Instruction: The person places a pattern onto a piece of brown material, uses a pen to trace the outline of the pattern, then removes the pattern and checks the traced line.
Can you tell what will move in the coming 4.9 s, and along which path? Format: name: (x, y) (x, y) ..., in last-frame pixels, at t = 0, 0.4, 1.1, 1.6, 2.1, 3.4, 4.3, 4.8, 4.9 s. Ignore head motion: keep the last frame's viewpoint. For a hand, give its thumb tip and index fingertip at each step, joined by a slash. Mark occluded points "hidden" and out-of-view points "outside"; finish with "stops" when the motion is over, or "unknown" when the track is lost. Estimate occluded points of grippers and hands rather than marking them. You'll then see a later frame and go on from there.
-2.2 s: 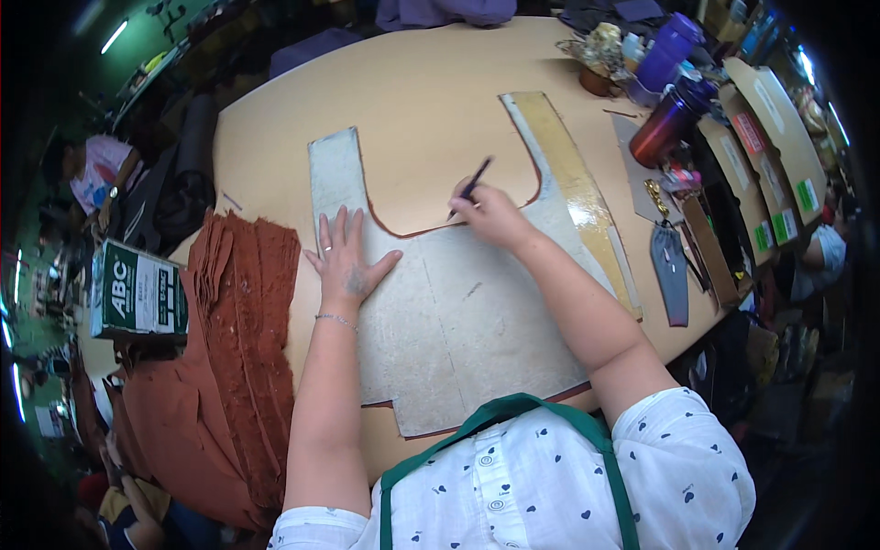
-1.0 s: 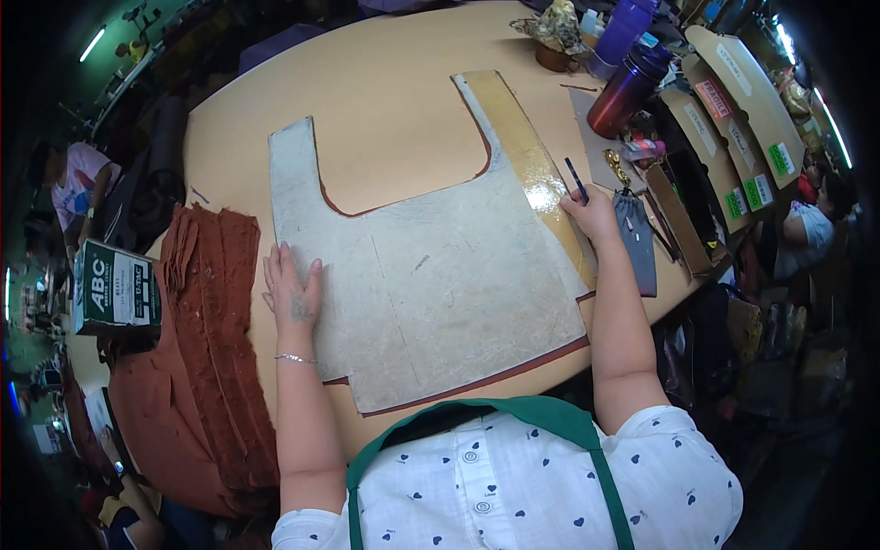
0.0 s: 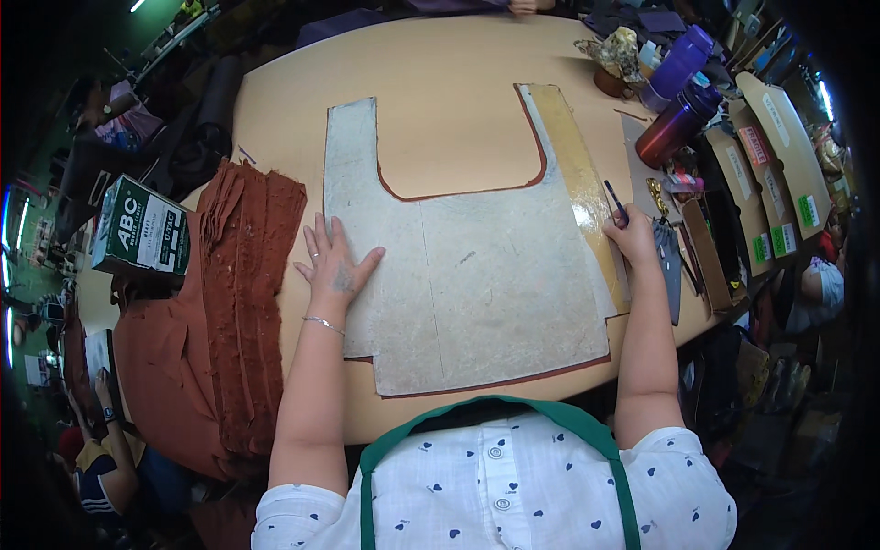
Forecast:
dark blue pencil: (616, 205) (447, 168) (508, 166) (559, 155) (431, 165) (537, 81) (569, 154) (454, 166) (428, 168)
left hand: (382, 247)/(335, 214) (455, 256)/(437, 215) (459, 258)/(439, 216) unknown
right hand: (606, 219)/(616, 214) (438, 163)/(437, 173) (492, 164)/(498, 168) (545, 152)/(548, 160) (416, 172)/(427, 172) (526, 84)/(528, 87) (552, 153)/(556, 158) (438, 168)/(447, 168) (412, 170)/(422, 170)

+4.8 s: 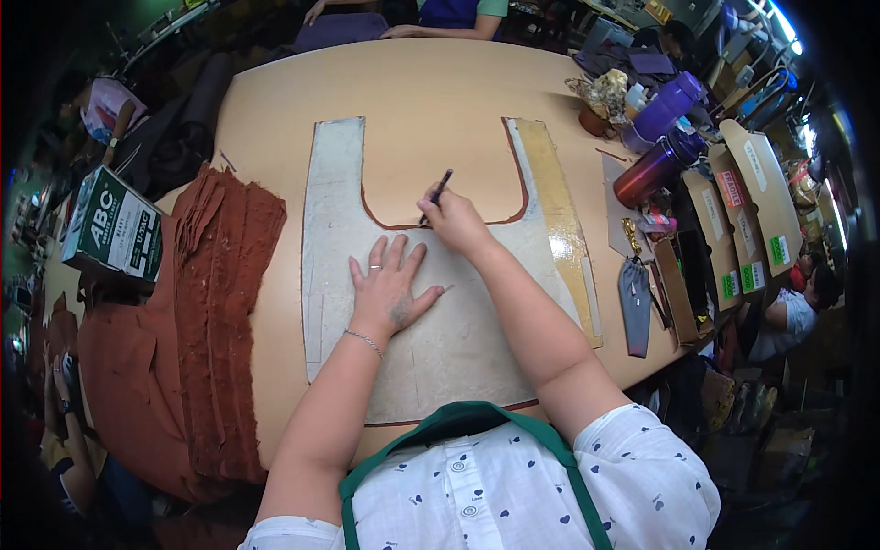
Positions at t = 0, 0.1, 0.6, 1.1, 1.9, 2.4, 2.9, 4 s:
dark blue pencil: (436, 197) (410, 197) (375, 177) (375, 179) (423, 193) (390, 176) (466, 205) (371, 185)
left hand: (435, 288)/(417, 243) (436, 287)/(417, 242) (357, 214)/(354, 195) (354, 215)/(350, 193) (354, 214)/(351, 193) (356, 214)/(352, 189) (357, 214)/(353, 190) (450, 277)/(440, 247)
right hand: (420, 198)/(428, 199) (395, 198)/(403, 198) (362, 181)/(373, 185) (365, 181)/(374, 182) (404, 191)/(408, 191) (371, 174)/(380, 174) (450, 212)/(458, 210) (371, 199)/(380, 189)

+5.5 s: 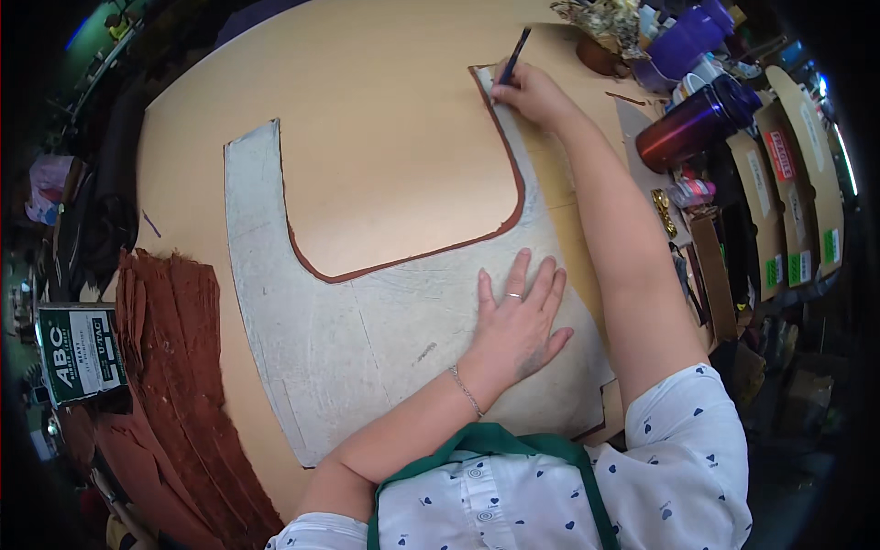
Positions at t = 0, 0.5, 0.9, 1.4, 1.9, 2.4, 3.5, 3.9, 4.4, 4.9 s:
dark blue pencil: (510, 63) (580, 109) (581, 143) (557, 90) (499, 40) (507, 39) (567, 69) (584, 104) (559, 64) (610, 170)
left hand: (564, 327)/(556, 269) (560, 322)/(553, 271) (543, 269)/(541, 233) (517, 128)/(496, 93) (517, 116)/(493, 77) (519, 118)/(493, 77) (533, 132)/(500, 81) (543, 140)/(515, 84) (556, 163)/(519, 104) (598, 277)/(581, 203)
right hand: (492, 93)/(496, 87) (560, 96)/(557, 104) (557, 135)/(556, 140) (533, 83)/(533, 93) (476, 45)/(488, 48) (489, 45)/(498, 46) (542, 63)/(552, 72) (560, 94)/(570, 104) (540, 65)/(552, 67) (588, 170)/(597, 173)

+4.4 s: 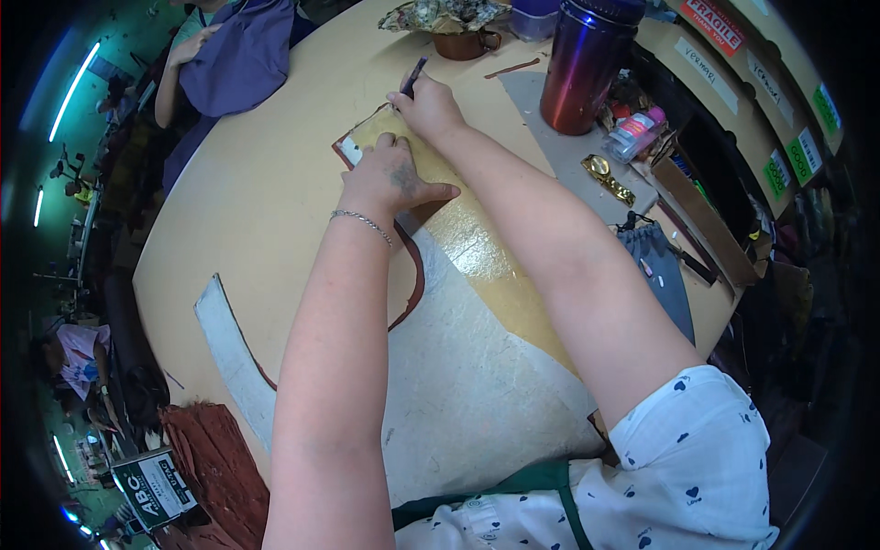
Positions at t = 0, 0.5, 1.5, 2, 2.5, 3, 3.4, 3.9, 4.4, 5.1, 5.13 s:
grey U-shaped pattern template with yellow tape: (401, 406) (401, 406) (401, 406) (401, 406) (401, 406) (406, 400) (403, 382) (388, 427) (416, 413) (492, 341) (495, 341)
dark blue pencil: (410, 81) (508, 168) (623, 320) (643, 343) (645, 369) (624, 378) (581, 308) (549, 378) (613, 288) (596, 258) (597, 259)
left hand: (451, 193)/(392, 149) (545, 295)/(492, 224) (558, 330)/(500, 245) (558, 327)/(498, 243) (387, 461)/(369, 453) (327, 487)/(308, 478) (312, 476)/(297, 473) (297, 508)/(289, 494) (320, 512)/(306, 496) (339, 480)/(312, 474) (341, 479)/(317, 471)
right hand: (389, 97)/(407, 89) (480, 186)/(497, 180) (587, 312)/(594, 304) (610, 346)/(621, 338) (627, 368)/(621, 364) (613, 365)/(603, 369) (589, 317)/(599, 303) (555, 401)/(571, 370) (594, 320)/(611, 306) (598, 268)/(611, 252) (597, 269)/(611, 253)

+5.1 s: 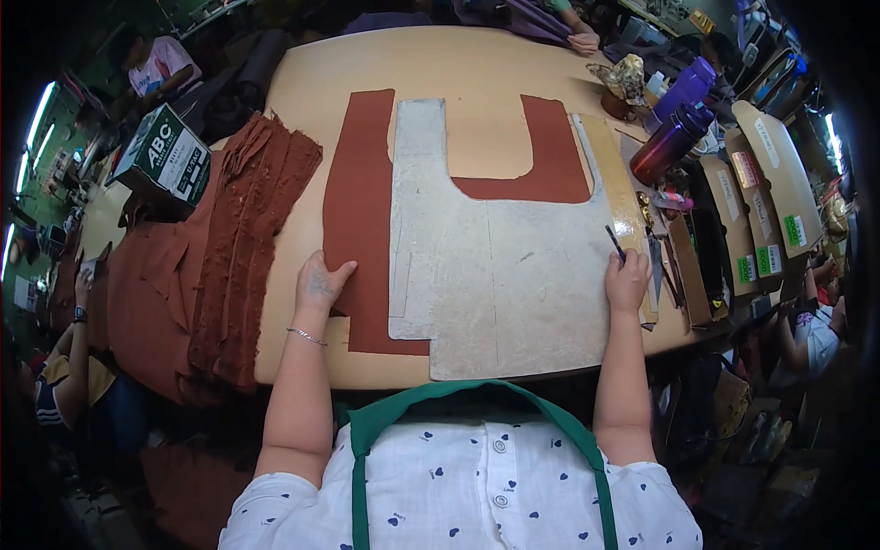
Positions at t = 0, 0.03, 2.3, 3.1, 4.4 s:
dark blue pencil: (617, 246) (618, 247) (569, 266) (500, 315) (666, 296)
left hand: (349, 261)/(325, 246) (351, 261)/(330, 248) (157, 308)/(156, 299) (462, 302)/(469, 293) (475, 372)/(485, 319)
right hand: (615, 252)/(627, 249) (615, 253)/(627, 250) (565, 236)/(559, 255) (506, 310)/(499, 302) (656, 295)/(663, 296)

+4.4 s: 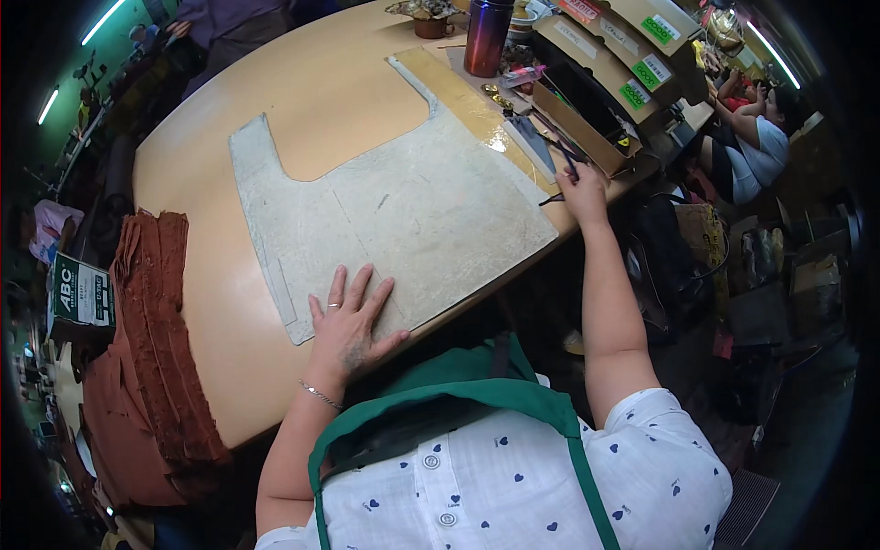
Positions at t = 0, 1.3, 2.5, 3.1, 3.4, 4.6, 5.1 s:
grey U-shaped pattern template with yellow tape: (385, 213) hidden (341, 237) stops
dark blue pencil: (569, 165) (567, 148) hidden (456, 225) (430, 263) (407, 268) (405, 301)
yellow and black pencil sharpener: hidden hidden hidden (426, 266) (385, 312) (354, 313) (361, 316)
right hand: (558, 170)/(567, 167) (554, 159)/(570, 155) (613, 142)/(620, 133) (432, 258)/(428, 234) (390, 301)/(391, 288) (422, 278)/(410, 265) (441, 299)/(406, 284)

